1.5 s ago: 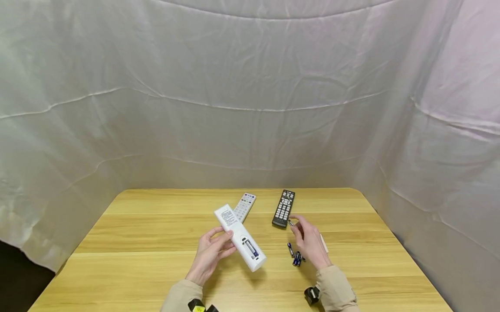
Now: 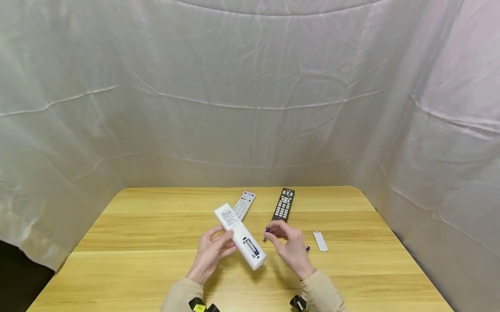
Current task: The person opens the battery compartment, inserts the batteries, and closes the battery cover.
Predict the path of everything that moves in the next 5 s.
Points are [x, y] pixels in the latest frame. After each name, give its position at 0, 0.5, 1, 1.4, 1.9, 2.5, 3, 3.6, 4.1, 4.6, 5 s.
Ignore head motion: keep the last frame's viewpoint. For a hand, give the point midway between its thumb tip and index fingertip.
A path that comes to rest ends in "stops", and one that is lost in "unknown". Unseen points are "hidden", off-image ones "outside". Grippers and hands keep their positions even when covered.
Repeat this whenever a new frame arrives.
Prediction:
blue and silver battery: [266, 234] [255, 240] [251, 245] [252, 246] [249, 247] [248, 245] hidden hidden hidden [248, 241] [247, 240]
right hand: [267, 232] [254, 241] [250, 245] [250, 248] [248, 249] [247, 248] [247, 248] [248, 247] [247, 247] [242, 247] [242, 248]

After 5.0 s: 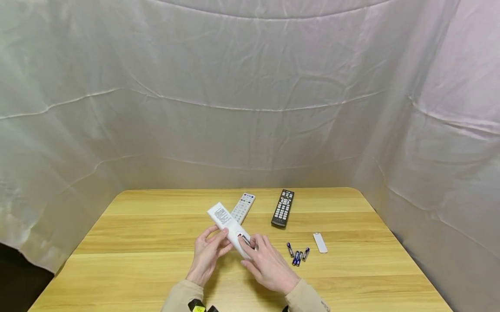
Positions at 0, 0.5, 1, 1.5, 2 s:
right hand: [242, 249] [243, 247] [254, 237] [264, 233] [282, 226]

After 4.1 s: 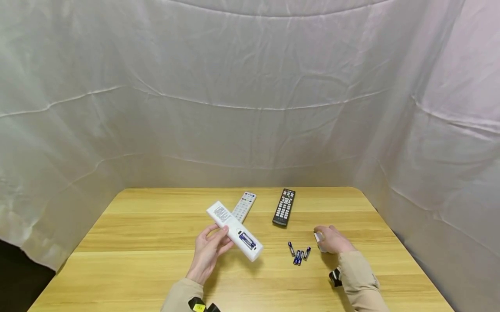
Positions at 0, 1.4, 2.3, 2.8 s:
white battery cover: [320, 240] [317, 236] [302, 229] [290, 227]
right hand: [318, 237] [319, 237] [302, 228] [290, 225]

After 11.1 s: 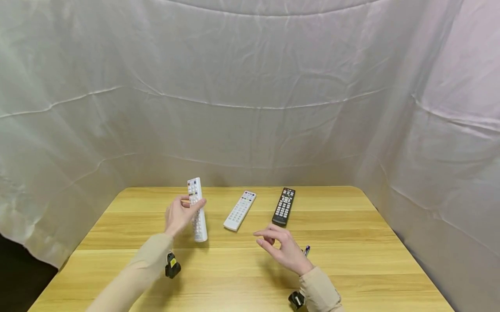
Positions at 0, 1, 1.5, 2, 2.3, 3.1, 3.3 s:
white remote control: [198, 210] [188, 204] [187, 200] [188, 202] [188, 202] [181, 217] [181, 217]
left hand: [199, 199] [192, 204] [190, 205] [190, 206] [190, 207] [206, 197] [218, 197]

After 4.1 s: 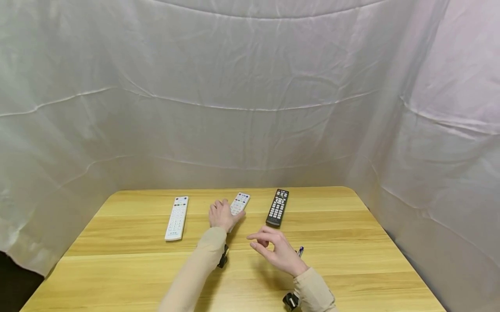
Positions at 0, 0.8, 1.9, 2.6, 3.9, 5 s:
white remote control: [236, 209] [236, 209] [240, 208] [235, 218] [232, 236] [234, 240]
left hand: [237, 208] [237, 213] [242, 206] [236, 212] [232, 230] [230, 232]

